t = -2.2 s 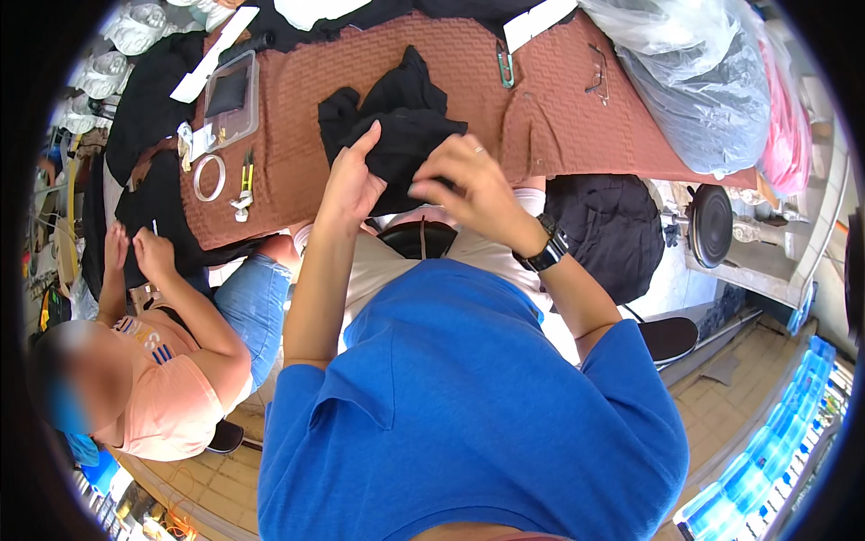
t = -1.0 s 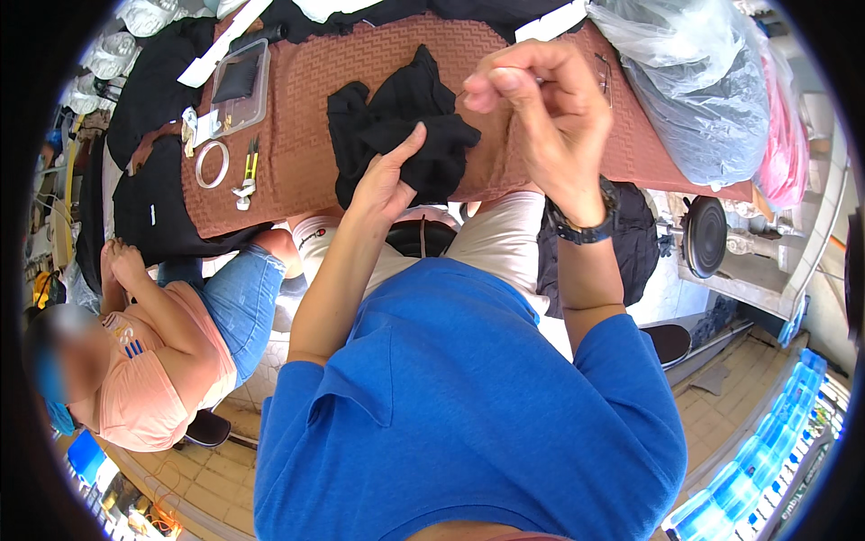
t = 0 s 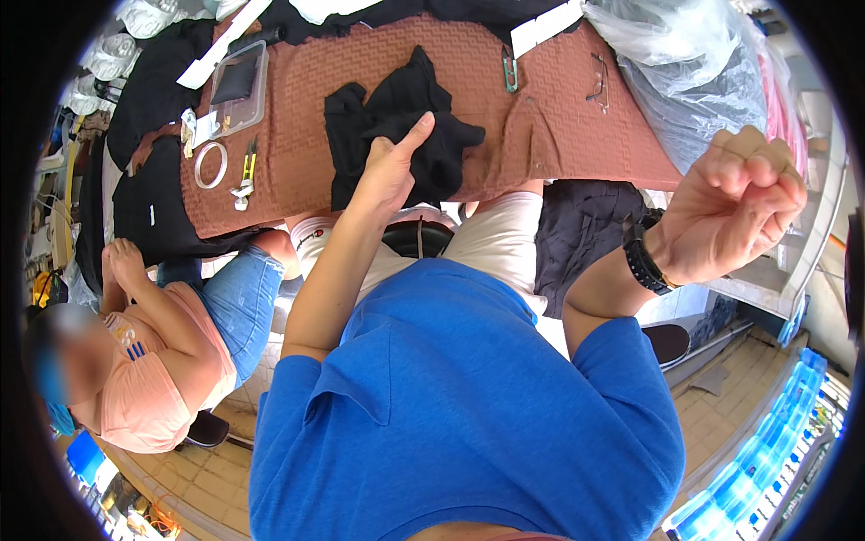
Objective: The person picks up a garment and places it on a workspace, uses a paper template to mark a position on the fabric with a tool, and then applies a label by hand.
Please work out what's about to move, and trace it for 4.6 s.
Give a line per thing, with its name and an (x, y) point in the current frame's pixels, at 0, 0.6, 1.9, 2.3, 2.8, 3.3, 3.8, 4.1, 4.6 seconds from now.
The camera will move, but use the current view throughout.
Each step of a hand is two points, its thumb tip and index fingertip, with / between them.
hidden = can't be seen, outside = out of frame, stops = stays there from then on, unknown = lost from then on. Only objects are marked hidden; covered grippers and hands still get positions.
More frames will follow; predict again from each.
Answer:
sewing needle with thread: hidden (425, 105) (414, 106) (410, 109) (406, 110) stops
left hand: (431, 115)/(442, 126) (413, 110)/(422, 102) (396, 101)/(422, 101) (393, 101)/(418, 105) (389, 102)/(415, 110) stops
right hand: (782, 198)/(792, 171) (435, 108)/(446, 107) (420, 118)/(420, 108) (417, 118)/(418, 108) (413, 120)/(413, 111) (407, 119)/(407, 109) stops

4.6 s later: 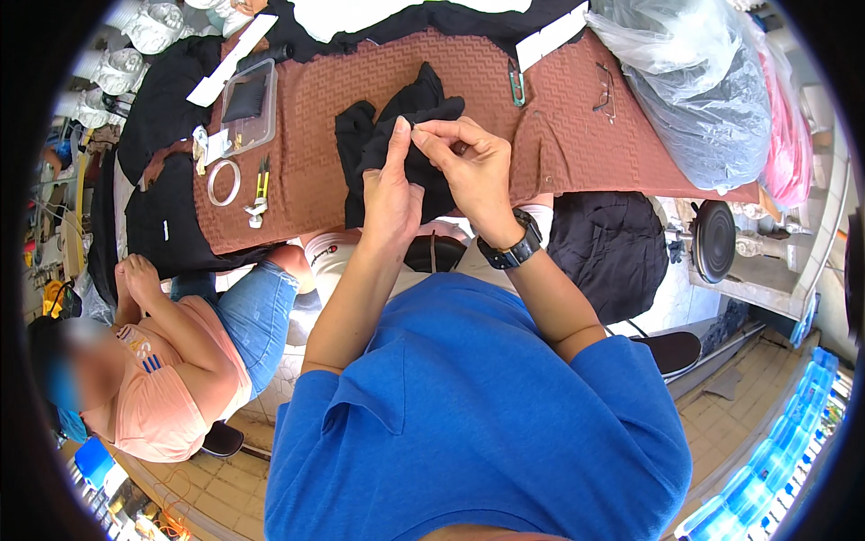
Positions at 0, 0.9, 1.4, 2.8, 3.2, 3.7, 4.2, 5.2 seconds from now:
sewing needle with thread: (412, 128) (406, 124) (399, 118) (416, 121) (417, 122) (421, 119) (408, 121) (414, 110)
left hand: (397, 123)/(420, 130) (389, 123)/(411, 120) (388, 123)/(401, 123) (405, 125)/(418, 119) (408, 128)/(423, 123) (416, 134)/(427, 142) (410, 135)/(414, 143) (409, 119)/(424, 116)
right hand: (417, 139)/(417, 129) (411, 136)/(410, 126) (404, 134)/(405, 129) (433, 131)/(436, 120) (452, 127)/(440, 122) (433, 112)/(435, 107) (428, 98)/(431, 95) (425, 143)/(433, 113)

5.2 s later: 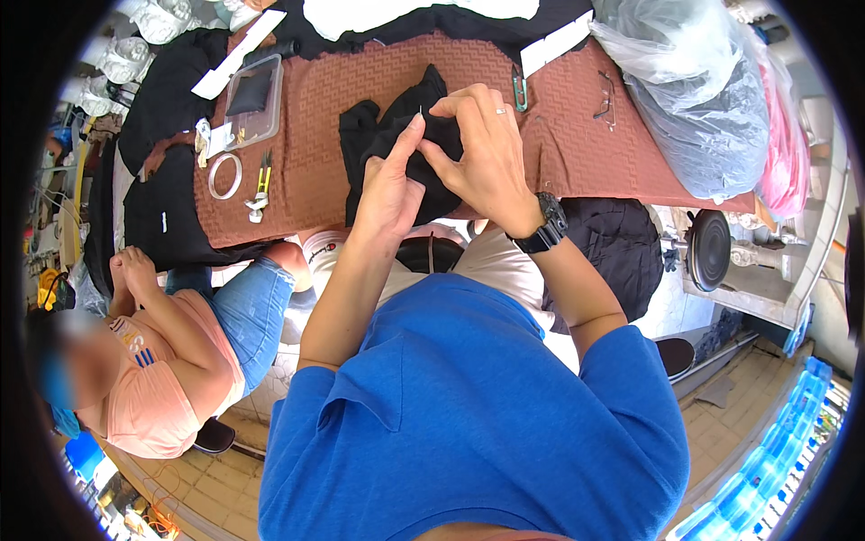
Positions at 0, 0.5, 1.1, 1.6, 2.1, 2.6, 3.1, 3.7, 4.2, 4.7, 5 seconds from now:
black garment with small white label: (403, 143) (409, 149) (408, 144) (409, 151) (407, 151) (407, 153) (406, 151) (402, 153) (411, 141) (401, 138) (386, 142)
left hand: (415, 119)/(429, 117) (422, 125)/(432, 122) (436, 146)/(442, 148) (409, 134)/(416, 132) (395, 124)/(410, 120) (393, 124)/(408, 117) (417, 126)/(418, 121) (402, 131)/(412, 126) (397, 148)/(408, 132) (351, 88)/(368, 89) (295, 97)/(333, 87)
right hand: (430, 143)/(439, 114) (430, 118)/(428, 109) outside (500, 38)/(493, 30) (431, 130)/(425, 119) (429, 130)/(425, 118) (420, 118)/(424, 102) (419, 121)/(434, 108) (452, 138)/(444, 132) (424, 82)/(442, 63) (444, 120)/(440, 109)

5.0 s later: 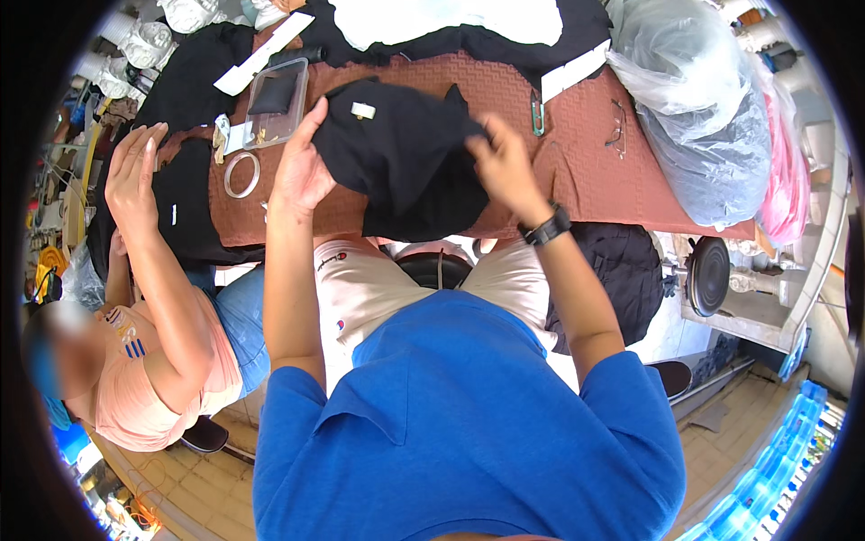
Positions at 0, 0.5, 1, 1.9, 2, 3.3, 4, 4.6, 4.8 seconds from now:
black garment with small white label: (408, 156) (424, 170) (426, 167) (435, 164) (434, 165) (434, 168) stops
left hand: (323, 102)/(361, 97) (397, 136)/(406, 131) (407, 138)/(413, 135) (413, 134)/(425, 137) (414, 133)/(426, 136) (417, 139)/(423, 133) stops
right hand: (466, 139)/(462, 128) (445, 127)/(441, 105) (438, 145)/(444, 136) (404, 383)/(400, 373) (405, 387)/(400, 376) (439, 161)/(437, 149) stops

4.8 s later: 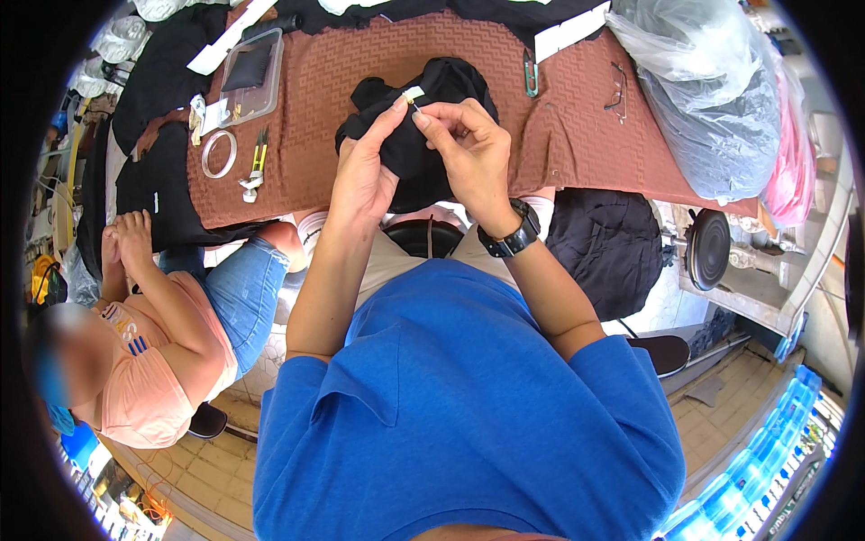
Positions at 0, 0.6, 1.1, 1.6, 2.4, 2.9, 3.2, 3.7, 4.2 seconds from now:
right hand: (419, 121)/(420, 114) (422, 108)/(421, 90) (422, 41)/(417, 42) (410, 152)/(401, 140) (422, 121)/(420, 109) (421, 120)/(420, 111) (420, 117)/(419, 112) (421, 106)/(423, 91) (464, 7)/(459, 4)

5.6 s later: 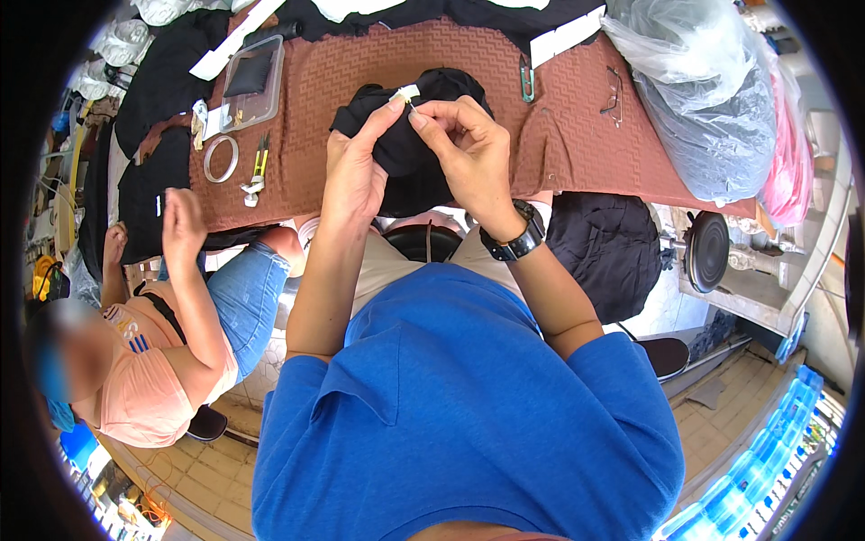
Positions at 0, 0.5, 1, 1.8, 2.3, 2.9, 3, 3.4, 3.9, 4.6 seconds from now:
left hand: (396, 105)/(399, 96) (395, 106)/(399, 98) (397, 107)/(398, 99) (403, 109)/(404, 103) (400, 105)/(397, 109) (384, 94)/(388, 87) (385, 97)/(388, 89) (390, 100)/(390, 95) (392, 98)/(391, 104) (413, 101)/(409, 82)
right hand: (417, 122)/(416, 114) (416, 122)/(414, 112) (416, 122)/(415, 112) (421, 120)/(421, 106) (423, 66)/(424, 64) (422, 108)/(418, 100) (416, 111)/(412, 101) (419, 111)/(415, 99) (419, 113)/(417, 106) (415, 44)/(399, 65)

